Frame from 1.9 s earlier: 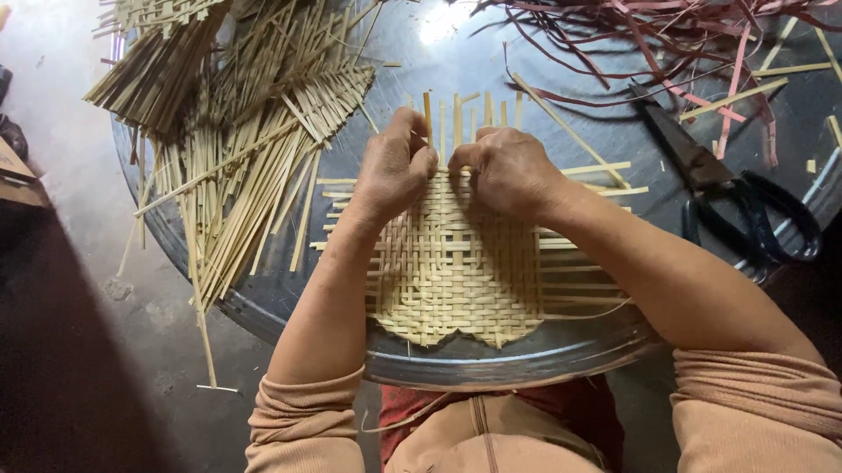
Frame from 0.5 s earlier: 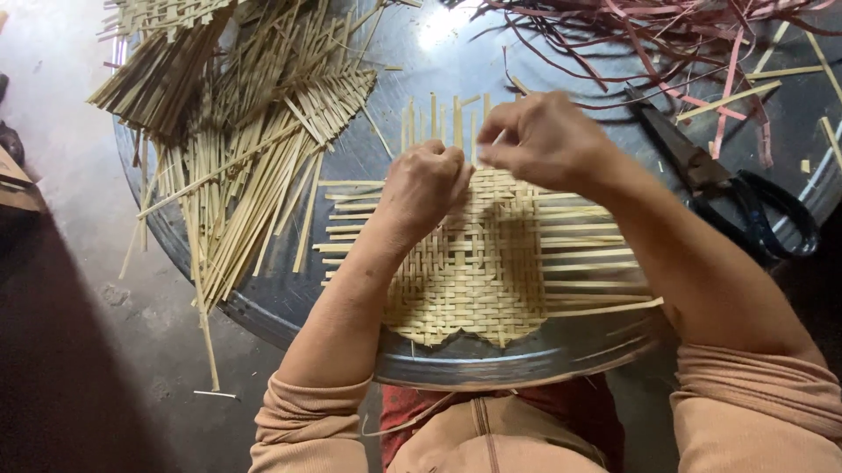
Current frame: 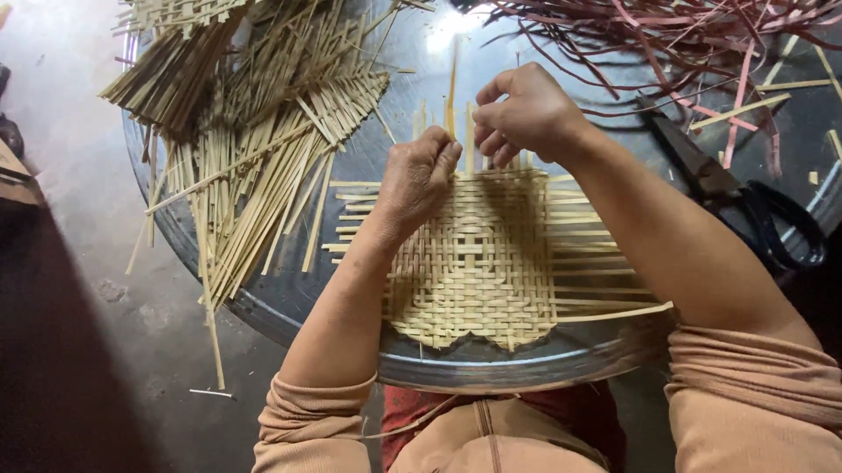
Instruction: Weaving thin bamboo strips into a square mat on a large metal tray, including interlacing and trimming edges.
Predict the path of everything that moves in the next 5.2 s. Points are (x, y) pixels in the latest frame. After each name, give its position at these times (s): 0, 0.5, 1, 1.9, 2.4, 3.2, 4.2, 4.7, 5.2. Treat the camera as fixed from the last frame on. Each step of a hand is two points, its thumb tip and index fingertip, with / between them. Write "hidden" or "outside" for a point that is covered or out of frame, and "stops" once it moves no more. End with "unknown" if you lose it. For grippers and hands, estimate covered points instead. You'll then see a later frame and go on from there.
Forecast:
left hand: (456, 145)/(446, 161) (452, 145)/(447, 160) (459, 182)/(454, 185) (460, 193)/(450, 192) (491, 168)/(487, 176) (486, 172)/(477, 178) (488, 195)/(478, 198) (487, 193)/(479, 196) (481, 197)/(478, 195)
right hand: (479, 118)/(476, 111) (459, 133)/(466, 142) (466, 147)/(465, 148) (510, 172)/(485, 178) (535, 98)/(512, 113) (490, 153)/(491, 159) (530, 178)/(510, 176) (529, 181)/(534, 182) (500, 165)/(510, 183)

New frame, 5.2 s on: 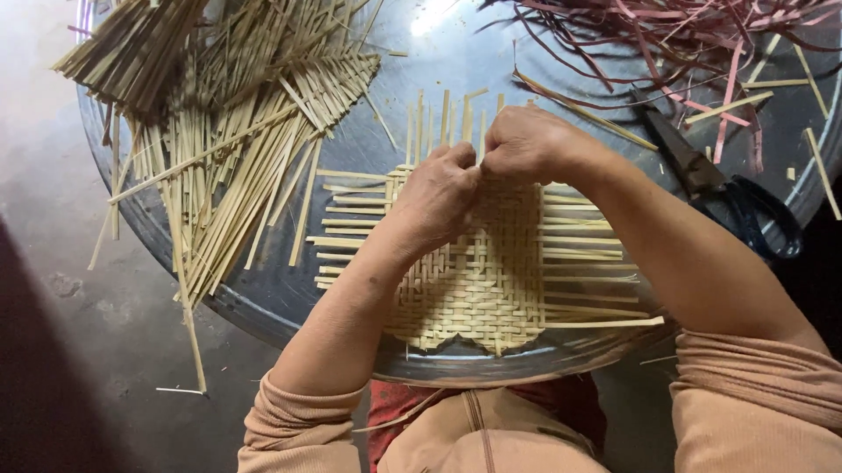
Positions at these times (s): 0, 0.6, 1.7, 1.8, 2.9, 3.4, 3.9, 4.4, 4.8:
square woven bamboo mat: (462, 255) (462, 255) (461, 254) (462, 253) (461, 248) (458, 250) (490, 254) (494, 255) (484, 255)
large black-handled scissors: (708, 180) (708, 180) (708, 180) (708, 180) (708, 180) (706, 184) (705, 185) (753, 217) (782, 266)
left hand: (475, 190)/(472, 188) (475, 175)/(474, 179) (471, 162)/(471, 165) (472, 159)/(470, 165) (477, 161)/(482, 164) (433, 175)/(396, 159) (427, 205)/(403, 149) (502, 158)/(503, 171) (476, 154)/(477, 158)
right hand: (494, 157)/(504, 175) (502, 171)/(523, 177) (524, 180)/(523, 183) (510, 192)/(517, 193) (729, 210)/(760, 199) (715, 241)/(756, 220) (735, 241)/(764, 203) (759, 271)/(774, 250) (756, 315)/(806, 286)

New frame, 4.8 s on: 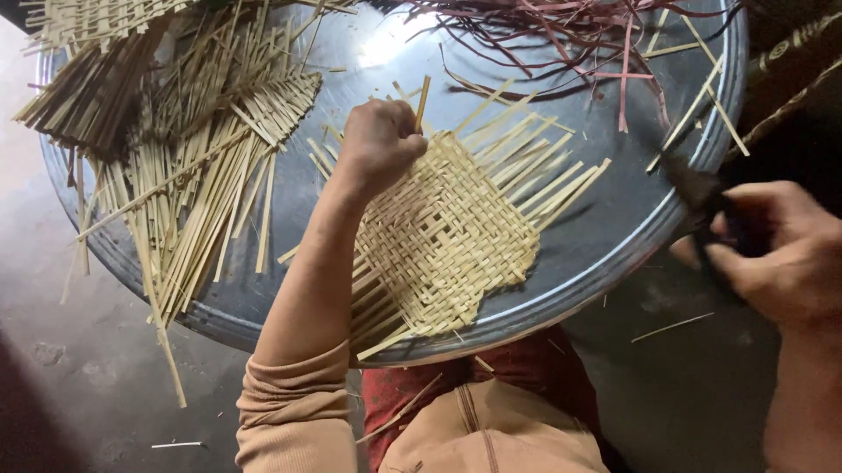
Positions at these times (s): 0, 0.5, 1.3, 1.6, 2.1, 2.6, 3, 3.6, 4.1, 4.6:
square woven bamboo mat: (435, 229) (427, 235) (426, 234) (429, 232) (427, 232) (429, 231) (429, 231) (431, 235) (454, 239) (450, 210)
large black-handled scissors: (697, 194) (526, 207) (510, 210) (499, 205) (496, 204) (554, 180) (628, 144) (627, 140) (622, 132) (622, 132)
short yellow bamboo strip: (422, 104) (423, 106) (417, 98) (423, 100) (417, 95) (321, 53) (198, 128) hidden hidden hidden
left hand: (415, 142)/(417, 145) (425, 131)/(420, 143) (422, 132)/(417, 141) (429, 136)/(422, 143) (426, 127)/(415, 140) (366, 82)/(367, 106) (215, 178)/(217, 197) (349, 225)/(327, 233) (360, 224)/(353, 215) (386, 154)/(391, 140)
right hand: (685, 241)/(718, 206) (529, 254)/(579, 216) (517, 248)/(560, 219) (504, 238)/(543, 216) (502, 239)/(545, 228) (567, 222)/(588, 195) (629, 180)/(679, 164) (631, 170)/(695, 158) (438, 181)/(411, 173) (438, 147)/(433, 136)

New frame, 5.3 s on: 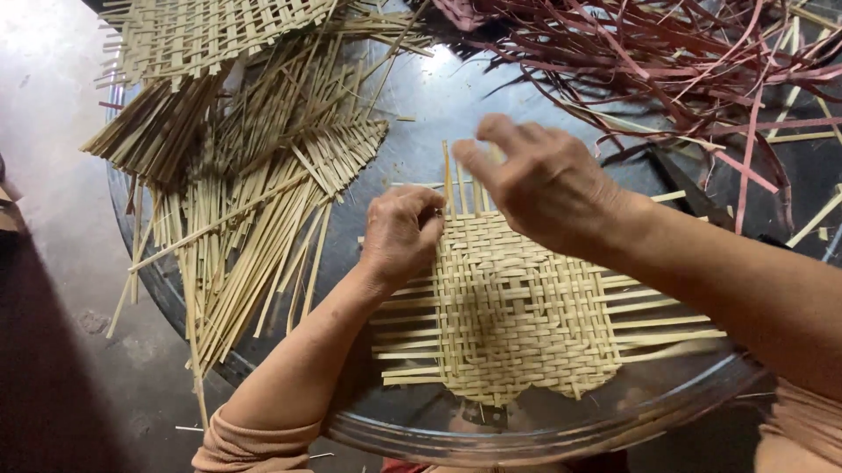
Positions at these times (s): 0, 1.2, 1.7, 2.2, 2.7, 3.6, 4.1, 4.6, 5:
square woven bamboo mat: (516, 296) (514, 298) (516, 299) (519, 303) (516, 308) (520, 335) (519, 340) stops
left hand: (437, 216)/(445, 205) (445, 225)/(449, 231) (448, 224)/(438, 231) (447, 203)/(447, 208) (444, 203)/(445, 207) (473, 294)/(459, 234) (470, 298)/(455, 245) (486, 245)/(481, 246) (491, 243)/(483, 247)
right hand: (496, 173)/(469, 153) (473, 212)/(476, 218) (479, 206)/(481, 218) (469, 136)/(462, 135) (472, 174)/(475, 173) (505, 210)/(489, 187) (499, 246)/(486, 249) (504, 211)/(491, 213) (499, 193)/(494, 188)

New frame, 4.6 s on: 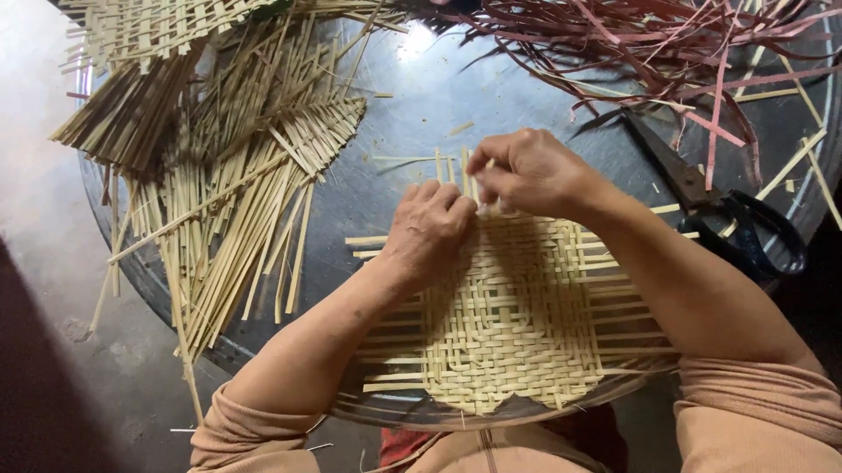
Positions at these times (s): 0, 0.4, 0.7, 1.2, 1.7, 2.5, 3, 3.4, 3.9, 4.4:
square woven bamboo mat: (505, 309) (504, 310) (507, 312) (511, 313) (506, 318) (503, 317) (495, 309) (492, 309) (469, 256) (469, 256)
left hand: (469, 217)/(463, 217) (472, 212)/(465, 216) (474, 214)/(466, 217) (471, 214)/(457, 214) (468, 237)/(456, 237) (471, 242)/(489, 230) (480, 248)/(487, 224) (472, 246)/(485, 222) (527, 143)/(487, 156) (484, 168)/(474, 181)
right hand: (483, 178)/(471, 182) (479, 164)/(473, 161) (478, 161)/(467, 156) (471, 203)/(485, 207) (485, 177)/(477, 137) (549, 187)/(546, 179) (536, 202)/(530, 184) (533, 202)/(540, 198) (521, 155)/(520, 157) (525, 175)/(523, 167)

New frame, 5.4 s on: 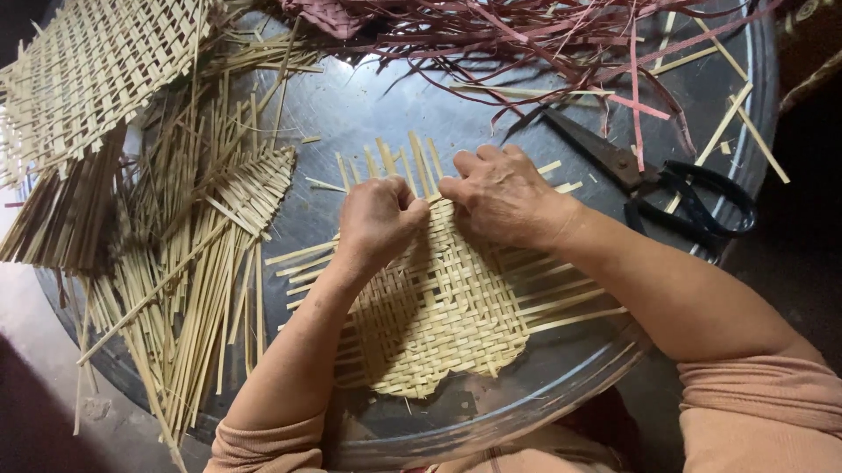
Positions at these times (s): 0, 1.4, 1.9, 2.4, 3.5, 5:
square woven bamboo mat: (429, 289) (421, 316) (421, 307) stops
left hand: (422, 204)/(413, 218) (291, 156)/(313, 92) (407, 176)/(412, 156) (404, 165)/(417, 133) (431, 203)/(436, 197) (412, 215)/(400, 233)
right hand: (465, 199)/(457, 195) (458, 196)/(454, 201) (457, 186)/(450, 183) (452, 189)/(441, 189) (440, 216)/(448, 212) (427, 219)/(428, 213)

